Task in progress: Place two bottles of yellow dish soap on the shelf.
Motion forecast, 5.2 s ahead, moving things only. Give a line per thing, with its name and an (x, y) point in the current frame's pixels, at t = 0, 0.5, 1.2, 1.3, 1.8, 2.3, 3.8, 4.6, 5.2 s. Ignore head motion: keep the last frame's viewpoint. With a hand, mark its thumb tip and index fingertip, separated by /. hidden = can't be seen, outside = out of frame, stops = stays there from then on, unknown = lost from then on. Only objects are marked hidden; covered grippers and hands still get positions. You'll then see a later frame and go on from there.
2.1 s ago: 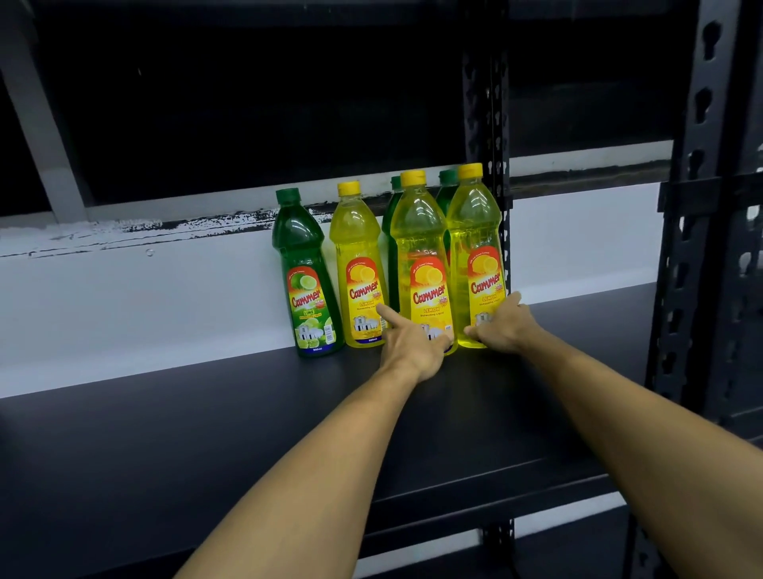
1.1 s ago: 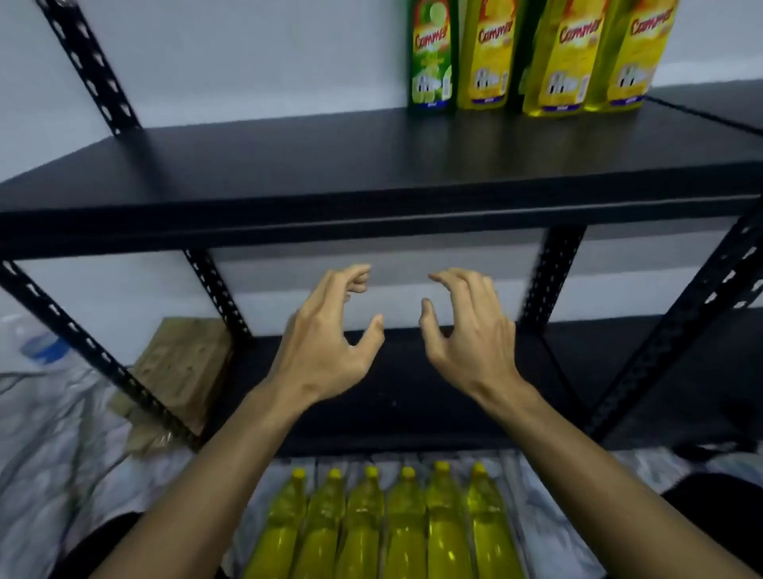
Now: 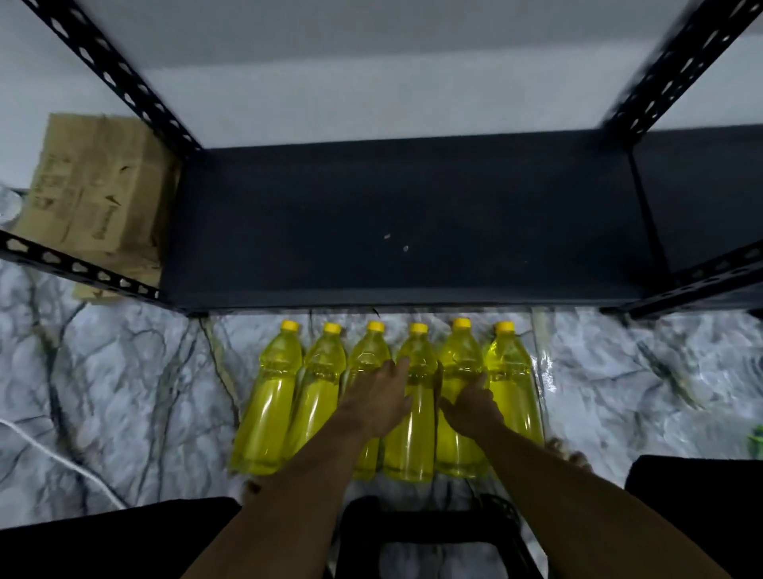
yellow dish soap bottle: (412, 406) (415, 405) (411, 402) (410, 391) (415, 320) hidden hidden hidden hidden
yellow dish soap bottle: (460, 400) (475, 394) (474, 381) (479, 379) (530, 329) hidden hidden hidden hidden
left hand: (412, 394)/(406, 357) (433, 398)/(402, 365) (445, 400)/(393, 368) (449, 389)/(395, 354) (447, 334)/(388, 277) unknown
right hand: (436, 396)/(491, 372) (452, 395)/(500, 378) (453, 391)/(497, 362) (453, 388)/(496, 352) (477, 341)/(528, 295) unknown

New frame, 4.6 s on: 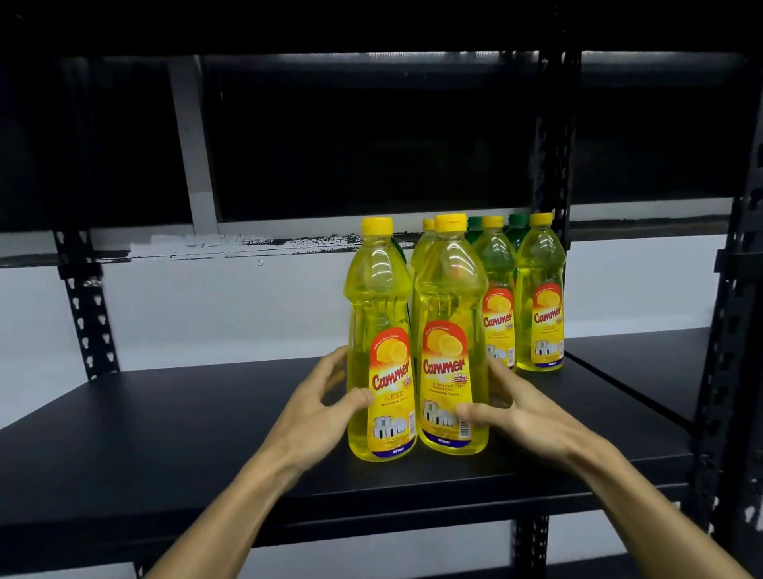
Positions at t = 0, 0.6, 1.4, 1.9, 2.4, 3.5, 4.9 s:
yellow dish soap bottle: (380, 343) (381, 338) (390, 320) (392, 311) (390, 306) (391, 302) hidden
yellow dish soap bottle: (452, 338) (452, 335) (447, 316) (444, 305) (441, 301) (442, 300) hidden
left hand: (378, 389)/(360, 348) (388, 405)/(355, 363) (417, 380)/(367, 354) (418, 361)/(374, 335) (415, 357)/(371, 331) (414, 361)/(360, 328) outside
right hand: (449, 411)/(461, 345) (452, 400)/(476, 346) (436, 368)/(478, 326) (436, 349)/(477, 310) (434, 348)/(473, 309) (434, 351)/(462, 324) outside

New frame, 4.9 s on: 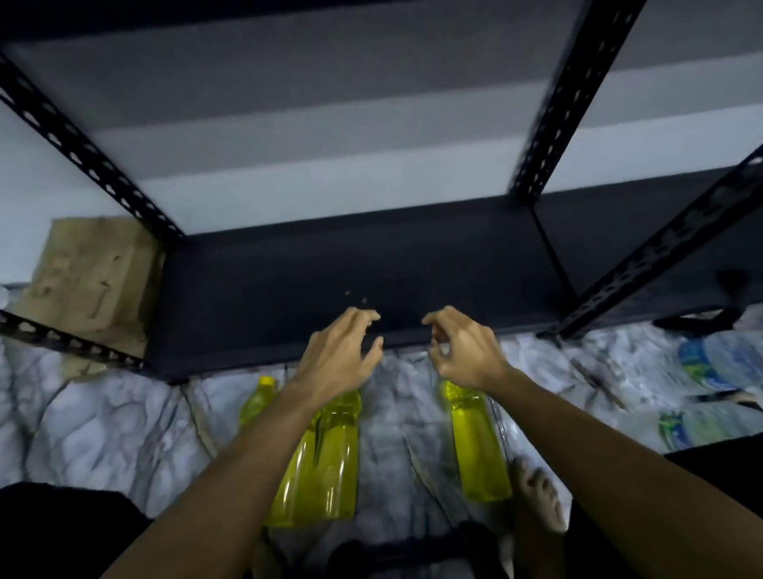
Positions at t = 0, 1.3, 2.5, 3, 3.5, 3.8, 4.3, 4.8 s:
yellow dish soap bottle: (339, 448) (338, 435) (299, 325) hidden hidden hidden hidden hidden
yellow dish soap bottle: (475, 436) (432, 425) (482, 323) hidden hidden hidden hidden hidden
left hand: (379, 340)/(376, 316) (366, 436)/(316, 409) (368, 326)/(281, 260) unknown
right hand: (434, 343)/(425, 321) (407, 427)/(444, 385) (396, 320)/(474, 176) unknown

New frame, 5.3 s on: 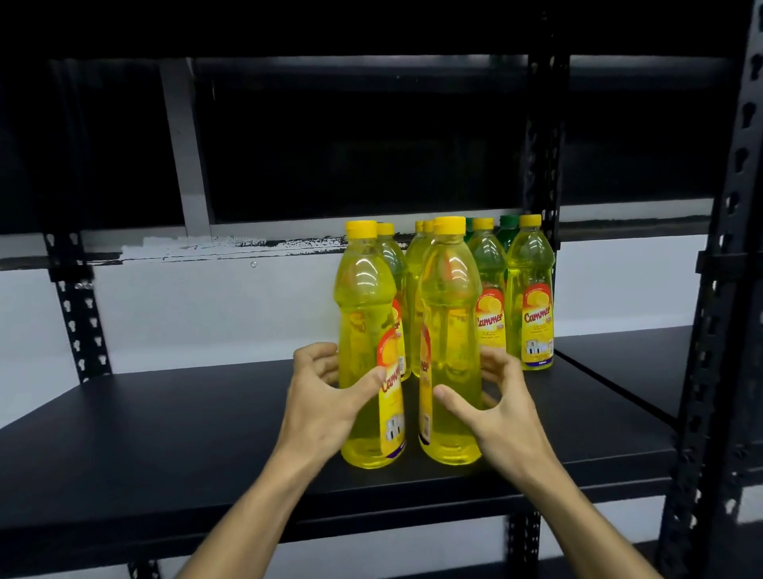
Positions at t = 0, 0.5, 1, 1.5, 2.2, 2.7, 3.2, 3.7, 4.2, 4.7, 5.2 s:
yellow dish soap bottle: (370, 346) (377, 348) (385, 343) (397, 342) (451, 329) (506, 318) (511, 314) (504, 310) stops
yellow dish soap bottle: (451, 344) (461, 345) (469, 340) (477, 339) (520, 325) (568, 316) (568, 312) (558, 307) stops
left hand: (391, 374)/(342, 346) (376, 374)/(363, 348) (401, 399)/(346, 360) (415, 407)/(371, 358) (473, 396)/(420, 347) (522, 380)/(478, 346) (527, 370)/(483, 340) (519, 363)/(476, 336) (520, 363)/(476, 337) (525, 364)/(482, 338) (526, 363)/(472, 335)
right hand: (435, 393)/(471, 345) (474, 386)/(477, 336) (461, 392)/(496, 346) (483, 390)/(503, 331) (505, 391)/(532, 343) (553, 373)/(568, 340) (552, 366)/(563, 335) (539, 360)/(558, 331) stops

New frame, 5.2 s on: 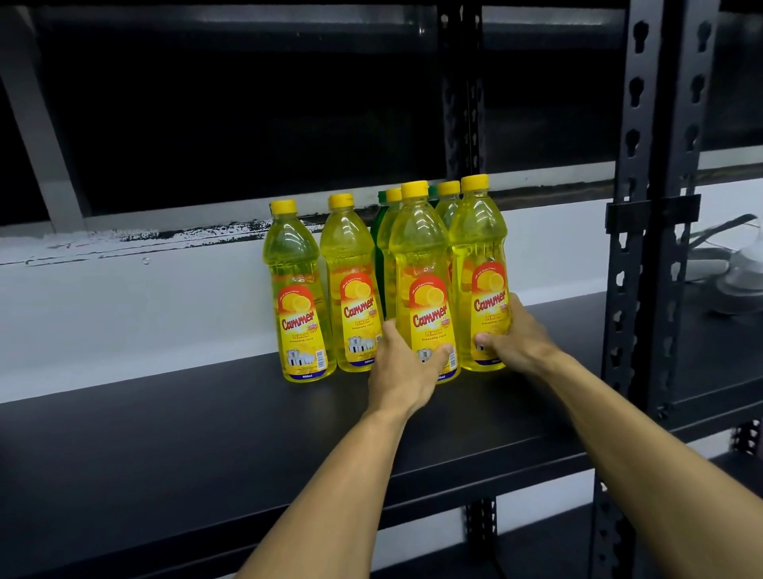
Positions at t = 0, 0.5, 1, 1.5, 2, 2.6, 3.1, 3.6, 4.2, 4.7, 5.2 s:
left hand: (449, 343)/(394, 317) (441, 347)/(382, 331) (295, 452)/(272, 405) outside outside outside outside outside outside outside (48, 408)/(75, 341)
right hand: (467, 335)/(487, 303) (469, 342)/(510, 314) (360, 432)/(364, 395) outside outside outside outside outside outside outside (133, 412)/(217, 329)

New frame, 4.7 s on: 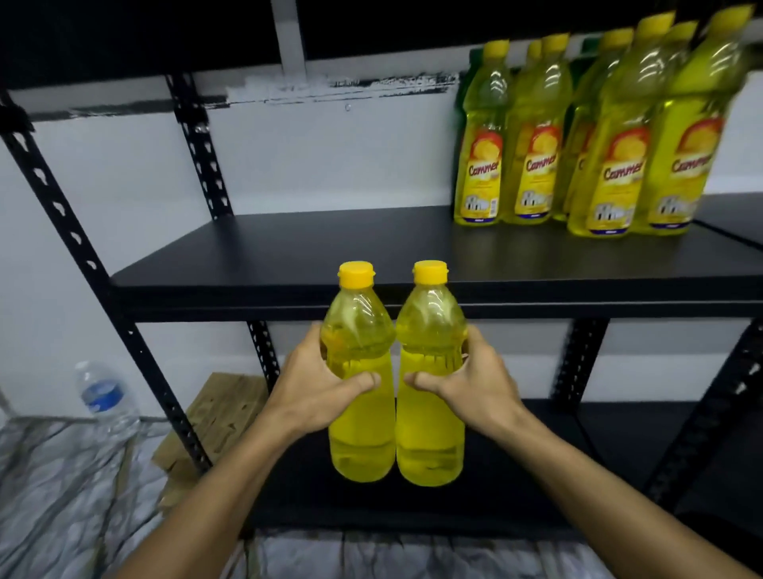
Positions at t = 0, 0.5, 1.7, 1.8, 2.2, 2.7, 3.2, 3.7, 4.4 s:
yellow dish soap bottle: (360, 375) (461, 61) (511, 93) (507, 99) (511, 106) (516, 117) (525, 101) (511, 107) (516, 107)
yellow dish soap bottle: (430, 376) (573, 63) (599, 80) (588, 95) (591, 97) (606, 94) (608, 82) (588, 92) (594, 97)
left hand: (380, 378)/(356, 334) (454, 144)/(422, 121) (506, 172)/(427, 150) (510, 185)/(433, 161) (496, 196)/(443, 176) (473, 203)/(456, 185) (510, 197)/(443, 165) (486, 209)/(456, 173) (503, 215)/(448, 188)
right hand: (399, 374)/(433, 333) (486, 160)/(515, 123) (556, 181)/(566, 137) (542, 195)/(568, 145) (527, 190)/(588, 149) (509, 190)/(584, 155) (566, 188)/(534, 158) (526, 195)/(586, 157) (525, 224)/(593, 170)

